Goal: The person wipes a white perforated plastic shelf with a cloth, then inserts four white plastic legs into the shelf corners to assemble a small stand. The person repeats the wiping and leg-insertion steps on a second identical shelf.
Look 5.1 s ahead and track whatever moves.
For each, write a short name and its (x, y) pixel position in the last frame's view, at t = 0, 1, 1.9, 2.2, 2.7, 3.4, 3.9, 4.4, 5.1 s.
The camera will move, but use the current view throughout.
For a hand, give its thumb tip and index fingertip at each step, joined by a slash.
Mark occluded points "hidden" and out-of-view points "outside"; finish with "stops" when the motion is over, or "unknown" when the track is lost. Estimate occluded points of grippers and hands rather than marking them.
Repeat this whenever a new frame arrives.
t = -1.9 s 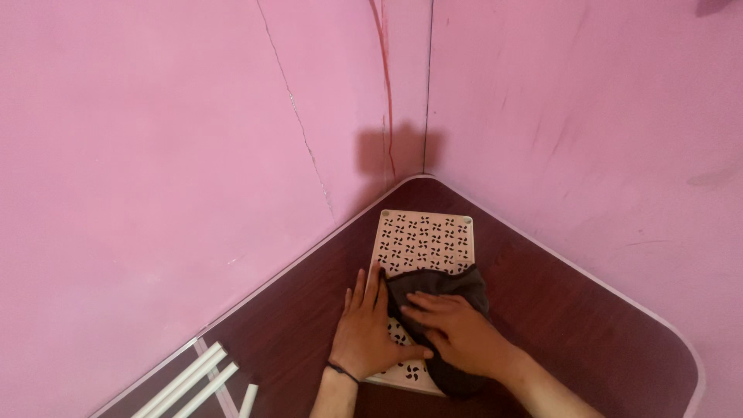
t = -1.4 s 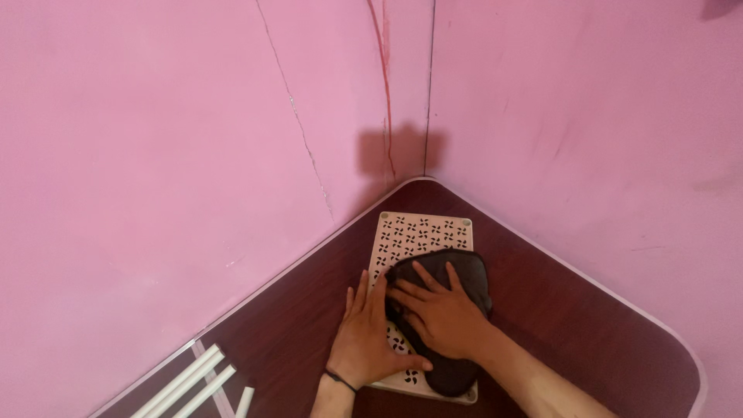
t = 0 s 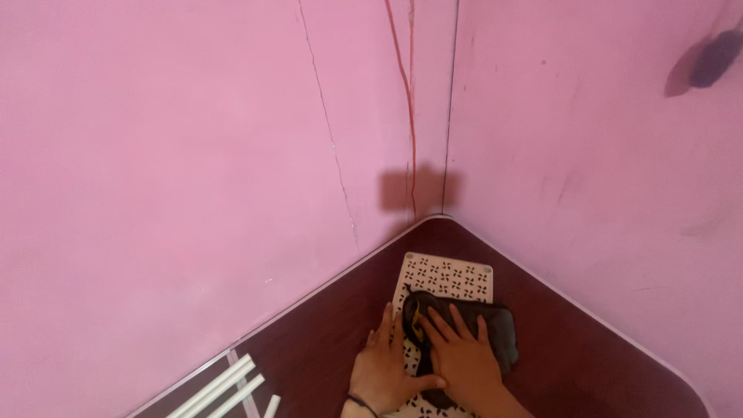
white perforated plastic shelf: (443, 287) (413, 365) (443, 304) (434, 378) (452, 406) (464, 414) (460, 400) (462, 384) outside
dark grey and yellow cloth: (462, 334) (461, 344) (466, 339) (470, 327) (463, 337) (469, 346) (481, 338) (497, 308) (411, 333)
left hand: (442, 384)/(391, 313) (396, 383)/(393, 357) (401, 375)/(401, 361) (404, 381)/(403, 359) (436, 412)/(393, 359) (450, 412)/(397, 351) outside/(397, 349) outside/(400, 348) (407, 382)/(349, 327)
right hand: (434, 356)/(426, 320) (438, 349)/(423, 316) (433, 370)/(410, 347) (447, 316)/(435, 294) (452, 344)/(423, 322) (459, 354)/(428, 340) (480, 369)/(442, 352) (460, 296)/(455, 274) (367, 341)/(377, 334)

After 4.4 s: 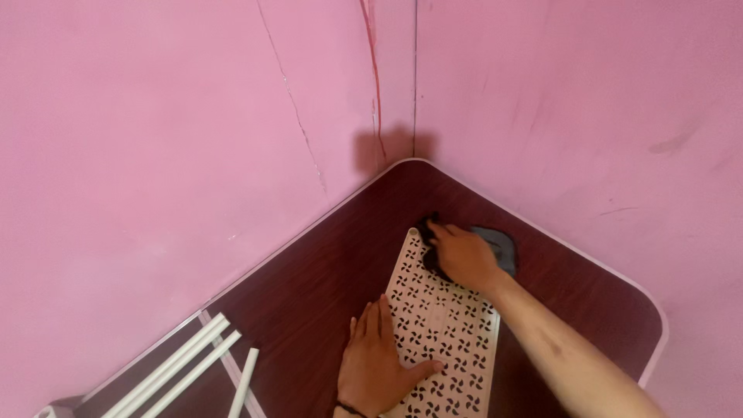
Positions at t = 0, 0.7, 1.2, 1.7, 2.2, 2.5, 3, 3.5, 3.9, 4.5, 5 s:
white perforated plastic shelf: (441, 325) (398, 366) (394, 380) (396, 376) outside outside (288, 387) (278, 392) (311, 384) (351, 319) (326, 343)
dark grey and yellow cloth: (474, 250) (389, 282) (383, 285) (428, 303) (394, 316) (391, 346) (343, 334) (353, 330) (370, 357) (336, 390) (324, 408)
left hand: (443, 365)/(379, 297) (387, 329)/(324, 281) (379, 340)/(319, 290) (361, 315)/(318, 282) (310, 354)/(260, 310) (319, 384)/(249, 346) (299, 414)/(227, 374) (289, 394)/(244, 364) (324, 403)/(278, 367) (304, 401)/(261, 368) (289, 391)/(255, 355)
right hand: (438, 241)/(432, 220) (345, 292)/(355, 286) (339, 300)/(334, 284) (373, 273)/(386, 272) (310, 360)/(303, 322) (343, 358)/(341, 333) (322, 377)/(304, 339) (315, 417)/(287, 381) (340, 394)/(309, 371) (313, 406)/(283, 398) (335, 382)/(307, 373)

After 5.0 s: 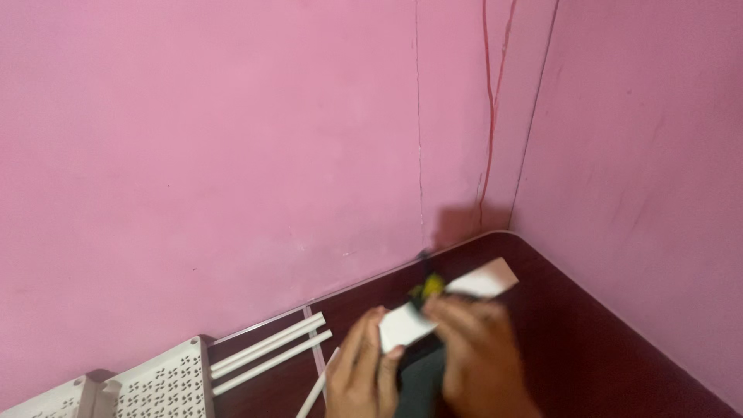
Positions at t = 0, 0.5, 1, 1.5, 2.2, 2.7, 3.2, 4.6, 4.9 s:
white perforated plastic shelf: (430, 318) (437, 296) (445, 298) (433, 309) (460, 322) (452, 313) (447, 317) (433, 324) (434, 320)
dark grey and yellow cloth: (432, 343) (411, 340) (436, 300) (481, 321) (460, 322) (432, 349) (394, 350) (460, 337) (452, 350)
left hand: (396, 343)/(381, 309) (382, 336)/(367, 306) (387, 339)/(375, 310) (368, 340)/(358, 310) (388, 356)/(377, 316) (359, 363)/(361, 344) (368, 360)/(366, 344) (402, 337)/(367, 344) (411, 347)/(371, 340)
right hand: (441, 331)/(428, 314) (421, 335)/(412, 317) (431, 331)/(414, 310) (515, 291)/(513, 258) (377, 361)/(383, 323) (369, 364)/(362, 335) (378, 375)/(366, 345) (478, 293)/(473, 272) (471, 305)/(455, 287)

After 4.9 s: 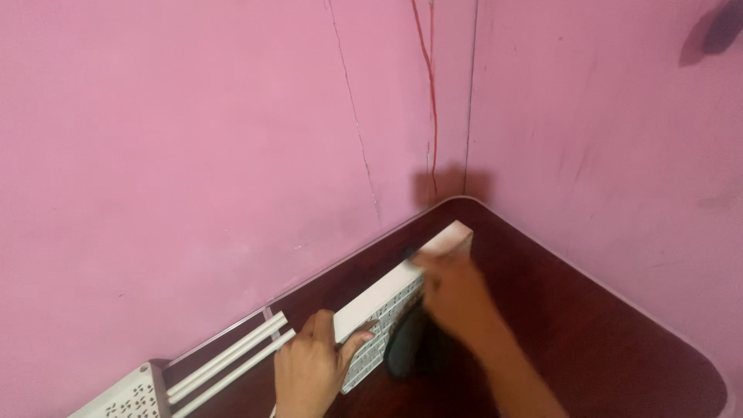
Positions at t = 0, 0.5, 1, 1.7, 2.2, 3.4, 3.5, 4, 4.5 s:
white perforated plastic shelf: (392, 302) (424, 293) (455, 279) (397, 279) (412, 282) (390, 297) (392, 294) (377, 316) (375, 327)
dark grey and yellow cloth: (416, 327) (489, 289) (463, 309) (391, 310) (413, 309) (447, 279) (449, 266) (435, 291) (413, 303)
left hand: (371, 334)/(330, 334) (375, 336)/(345, 336) (401, 359)/(372, 315) (371, 352)/(330, 317) (354, 343)/(338, 320) (342, 345)/(326, 309) (347, 346)/(337, 308) (366, 365)/(326, 324) (357, 359)/(320, 332)
right hand: (430, 279)/(412, 263) (515, 226)/(496, 218) (411, 322)/(413, 314) (376, 348)/(361, 335) (360, 360)/(350, 344) (461, 265)/(439, 251) (465, 262)/(446, 244) (417, 317)/(398, 305) (392, 334)/(380, 313)

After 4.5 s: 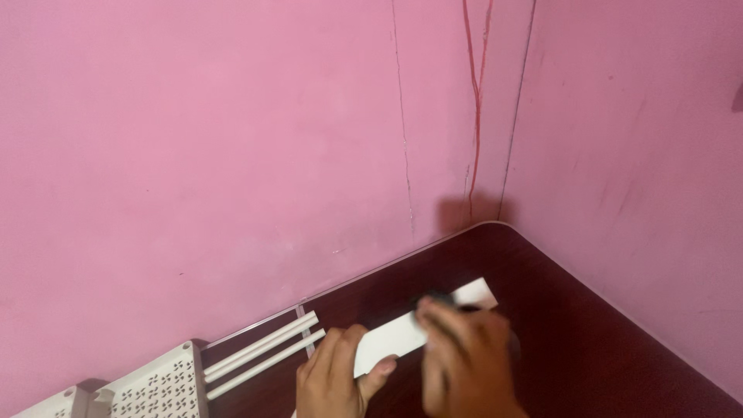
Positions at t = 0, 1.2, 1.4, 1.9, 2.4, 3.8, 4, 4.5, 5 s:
white perforated plastic shelf: (412, 331) (371, 371) (345, 403) (372, 366) (352, 356) (350, 345) (352, 355) (347, 355) (338, 355)
dark grey and yellow cloth: (453, 311) (435, 338) (421, 370) (380, 397) (362, 383) (337, 366) (319, 401) (329, 394) (343, 369)
left hand: (394, 358)/(360, 329) (351, 415)/(305, 380) outside/(303, 378) outside outside outside/(255, 407) outside/(257, 409) outside outside/(252, 407)
right hand: (430, 337)/(421, 316) (375, 391)/(381, 337) outside/(337, 392) outside outside/(309, 411) (323, 413)/(294, 388) outside outside (318, 401)/(301, 385)

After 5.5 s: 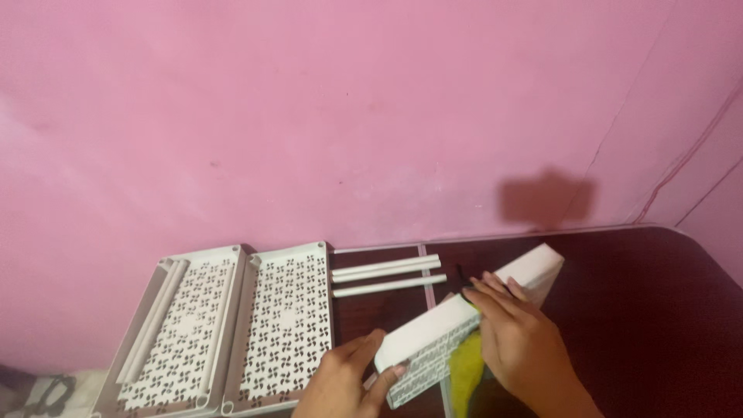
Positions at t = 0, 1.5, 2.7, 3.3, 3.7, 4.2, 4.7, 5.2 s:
white perforated plastic shelf: (453, 331) (506, 365) (495, 361) (475, 354) (477, 359) (481, 356) stops
dark grey and yellow cloth: (470, 343) (621, 324) (607, 355) stops
white plastic leg: (433, 319) (433, 319) (390, 327) (371, 295) (379, 263) (355, 274) (355, 284) (347, 278)
left hand: (402, 370)/(381, 334) outside/(434, 394) outside/(424, 414) (393, 373)/(372, 333) (391, 366)/(365, 325) stops
right hand: (481, 314)/(471, 293) (617, 298)/(600, 286) (441, 308)/(420, 297) (421, 280)/(413, 276) (389, 294)/(384, 285) (371, 311)/(369, 303) (367, 319)/(369, 305) (370, 320)/(362, 302)

